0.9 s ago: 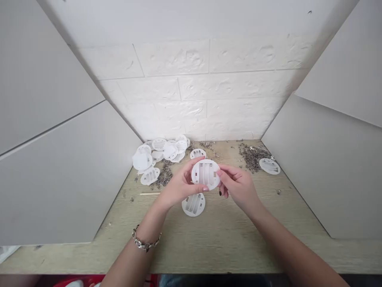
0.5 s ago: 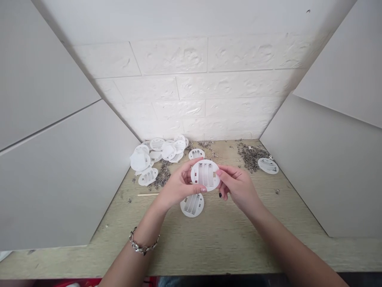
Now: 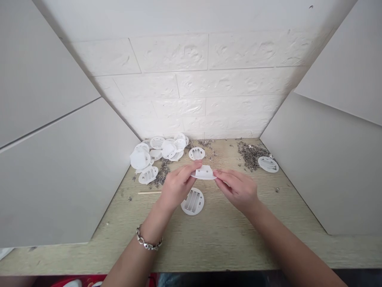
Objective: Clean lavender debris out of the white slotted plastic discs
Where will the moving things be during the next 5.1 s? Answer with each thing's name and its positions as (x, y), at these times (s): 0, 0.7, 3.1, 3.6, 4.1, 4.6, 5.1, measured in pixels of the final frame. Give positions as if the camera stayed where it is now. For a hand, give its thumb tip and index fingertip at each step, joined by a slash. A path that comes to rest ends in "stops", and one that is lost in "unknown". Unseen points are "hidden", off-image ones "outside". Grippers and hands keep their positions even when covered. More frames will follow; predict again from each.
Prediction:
white slotted plastic disc: (192, 202) (192, 202) (192, 202) (192, 202) (192, 203) (205, 186) (206, 178)
left hand: (197, 173)/(201, 164) (195, 178)/(202, 174) unknown
right hand: (218, 178)/(211, 176) (220, 182)/(212, 180) (224, 165)/(219, 176) (223, 165)/(218, 177) (196, 199)/(198, 199) (209, 176)/(206, 173) (214, 171)/(209, 166)

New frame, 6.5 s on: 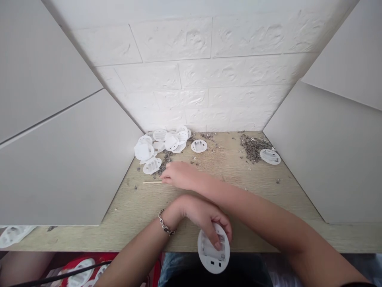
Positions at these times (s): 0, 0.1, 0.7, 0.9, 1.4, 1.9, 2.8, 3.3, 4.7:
white slotted plastic disc: (214, 249) (213, 247) (216, 174) (217, 184) stops
thin wooden stick: (153, 183) (152, 182) (220, 147) (231, 157) (229, 167) (228, 170) (226, 169) (224, 166) (223, 162)
left hand: (220, 254)/(229, 253) (220, 252)/(229, 251) (213, 175)/(219, 171) (218, 187)/(222, 176) (220, 185)/(213, 171) (219, 184)/(215, 170) (223, 184)/(213, 174) stops
right hand: (164, 181)/(164, 184) (161, 183)/(163, 184) (211, 150)/(213, 150) (225, 153)/(221, 158) (219, 158)/(221, 170) (220, 160)/(222, 172) (215, 161)/(222, 172) (215, 160)/(219, 170) (214, 157)/(218, 167)

